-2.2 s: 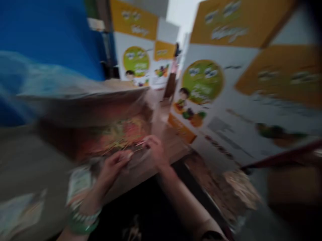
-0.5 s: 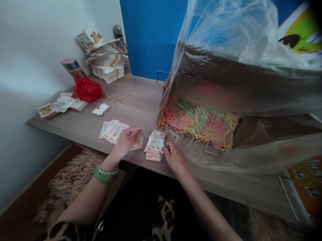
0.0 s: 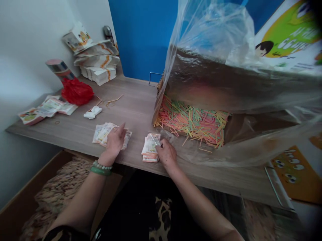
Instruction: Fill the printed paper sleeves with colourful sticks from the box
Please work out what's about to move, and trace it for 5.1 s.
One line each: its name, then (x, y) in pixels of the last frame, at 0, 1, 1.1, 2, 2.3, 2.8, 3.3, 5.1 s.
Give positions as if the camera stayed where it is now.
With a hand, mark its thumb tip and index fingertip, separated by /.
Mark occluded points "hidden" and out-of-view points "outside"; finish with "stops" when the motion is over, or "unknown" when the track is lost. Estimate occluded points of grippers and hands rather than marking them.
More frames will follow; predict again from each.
printed paper sleeve: (152, 143) (194, 165) (195, 166) (198, 165) (191, 163) (180, 151) (200, 149) hidden
left hand: (125, 131)/(126, 124) (189, 167)/(194, 170) (190, 168)/(195, 172) (201, 169)/(199, 168) (192, 165)/(192, 167) (184, 154)/(183, 154) (199, 147)/(202, 149) unknown
right hand: (159, 145)/(159, 146) (221, 142)/(216, 138) (224, 142)/(219, 138) (224, 138)/(218, 138) (219, 134)/(215, 132) (203, 135)/(200, 135) (189, 142)/(187, 139) (208, 137)/(208, 138)

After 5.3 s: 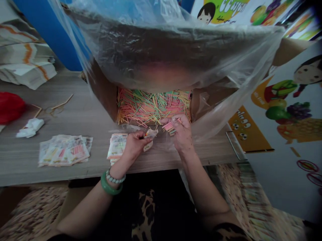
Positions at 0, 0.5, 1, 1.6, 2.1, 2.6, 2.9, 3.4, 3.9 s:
pile of filled printed sleeves: (65, 151) (65, 151) (65, 151) (65, 151) (62, 153) (70, 150) (61, 153) (52, 160) (60, 159)
printed paper sleeve: (150, 137) (150, 139) (156, 123) (116, 153) (90, 149) hidden hidden hidden hidden
small bunch of colourful sticks: (169, 127) (155, 130) (155, 125) hidden hidden hidden hidden hidden hidden
left hand: (153, 138)/(147, 142) (155, 138)/(150, 140) (154, 122)/(157, 125) (119, 146)/(121, 151) (78, 143)/(80, 139) (45, 145)/(46, 155) (60, 155)/(57, 151) (57, 172)/(55, 154) (70, 167)/(64, 150)
right hand: (173, 118)/(173, 120) (156, 121)/(157, 124) (165, 116)/(162, 111) (134, 158)/(133, 159) (126, 148)/(130, 147) unknown

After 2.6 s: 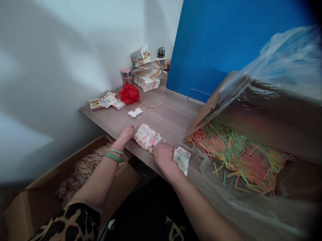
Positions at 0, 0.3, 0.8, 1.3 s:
left hand: (140, 126)/(136, 132) (148, 139)/(146, 134) (146, 149)/(146, 137) (152, 151)/(151, 136)

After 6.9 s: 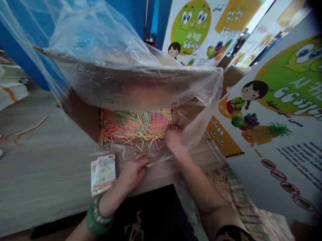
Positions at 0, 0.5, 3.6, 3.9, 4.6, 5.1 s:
printed paper sleeve: (146, 163) (155, 170) hidden (114, 176) (119, 190) (110, 198)
left hand: (145, 166)/(150, 166) (150, 172)/(158, 172) (136, 163)/(138, 156) (121, 172)/(123, 168) (126, 173)/(126, 176) (121, 177)/(119, 184)

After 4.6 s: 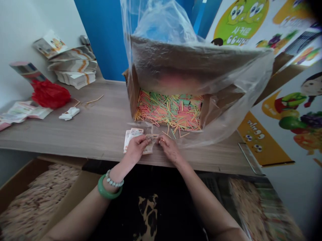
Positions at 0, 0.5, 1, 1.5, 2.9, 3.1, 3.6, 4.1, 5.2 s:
printed paper sleeve: (149, 143) (146, 142) (152, 141) (155, 135) (96, 136) stops
small bunch of colourful sticks: (160, 139) (166, 132) (164, 129) (156, 130) hidden hidden hidden hidden hidden
plastic-lined cardboard box of sticks: (176, 89) (176, 89) (176, 89) (176, 89) (176, 89) (176, 89) (179, 81) (173, 86) (173, 86)
left hand: (153, 140)/(152, 143) (149, 141)/(146, 146) (156, 142)/(150, 147) (161, 135)/(161, 141) (128, 135)/(132, 129) (154, 137)/(162, 133) (157, 102)/(157, 105) (175, 137)/(176, 139) (169, 147)/(173, 147)
right hand: (160, 141)/(157, 143) (164, 129)/(163, 130) (167, 124)/(166, 125) (156, 130)/(155, 130) (180, 134)/(176, 130) (185, 145)/(176, 132) (200, 112)/(195, 113) (188, 142)/(185, 141) (180, 108)/(178, 108)

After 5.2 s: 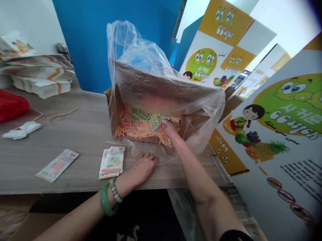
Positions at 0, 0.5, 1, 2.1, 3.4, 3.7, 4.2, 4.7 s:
printed paper sleeve: (114, 160) (114, 160) (114, 160) (114, 160) (122, 153) (118, 158) (116, 156) (137, 158)
small bunch of yellow sticks: hidden hidden hidden hidden (132, 151) (127, 155) (150, 153) (158, 148)
left hand: (152, 166)/(156, 165) (146, 172)/(151, 171) (146, 173)/(152, 171) (150, 149)/(155, 147) (121, 150)/(118, 150) (117, 154)/(117, 157) (121, 154)/(120, 156) (141, 161)/(133, 166)
right hand: (163, 125)/(160, 125) (168, 139)/(165, 139) (162, 135)/(164, 138) (148, 151)/(146, 148) (127, 152)/(125, 149) (122, 156)/(122, 157) (147, 147)/(145, 147) (161, 140)/(160, 142)

